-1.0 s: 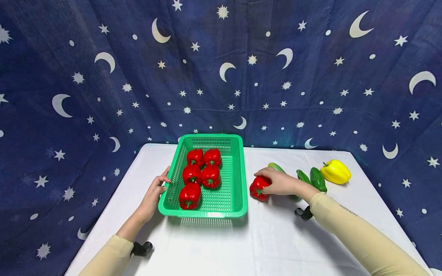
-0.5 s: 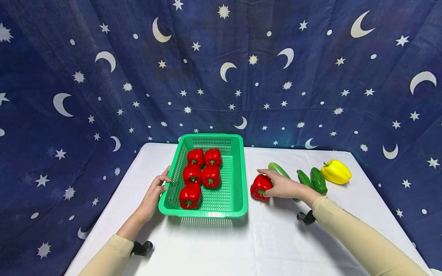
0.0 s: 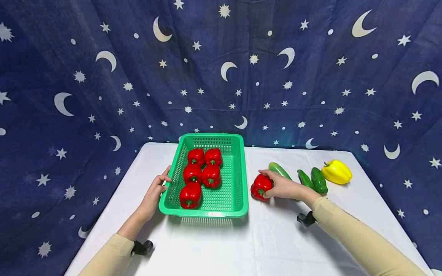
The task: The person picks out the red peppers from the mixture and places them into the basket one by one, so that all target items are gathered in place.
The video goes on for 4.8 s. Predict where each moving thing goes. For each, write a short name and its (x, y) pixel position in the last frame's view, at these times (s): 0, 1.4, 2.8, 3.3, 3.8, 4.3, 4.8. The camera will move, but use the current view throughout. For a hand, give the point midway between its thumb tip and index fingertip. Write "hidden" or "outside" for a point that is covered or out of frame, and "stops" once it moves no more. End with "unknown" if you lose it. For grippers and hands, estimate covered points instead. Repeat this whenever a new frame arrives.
red bell pepper: (262, 188) (261, 188) (266, 165) (252, 163) (238, 166) (231, 170) (219, 183)
right hand: (263, 184) (262, 184) (268, 162) (253, 160) (239, 163) (231, 166) (219, 181)

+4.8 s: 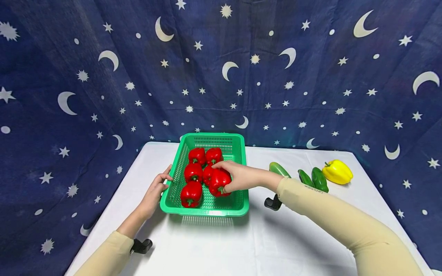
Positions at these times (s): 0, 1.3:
red bell pepper: (220, 182) (216, 198)
right hand: (220, 180) (215, 197)

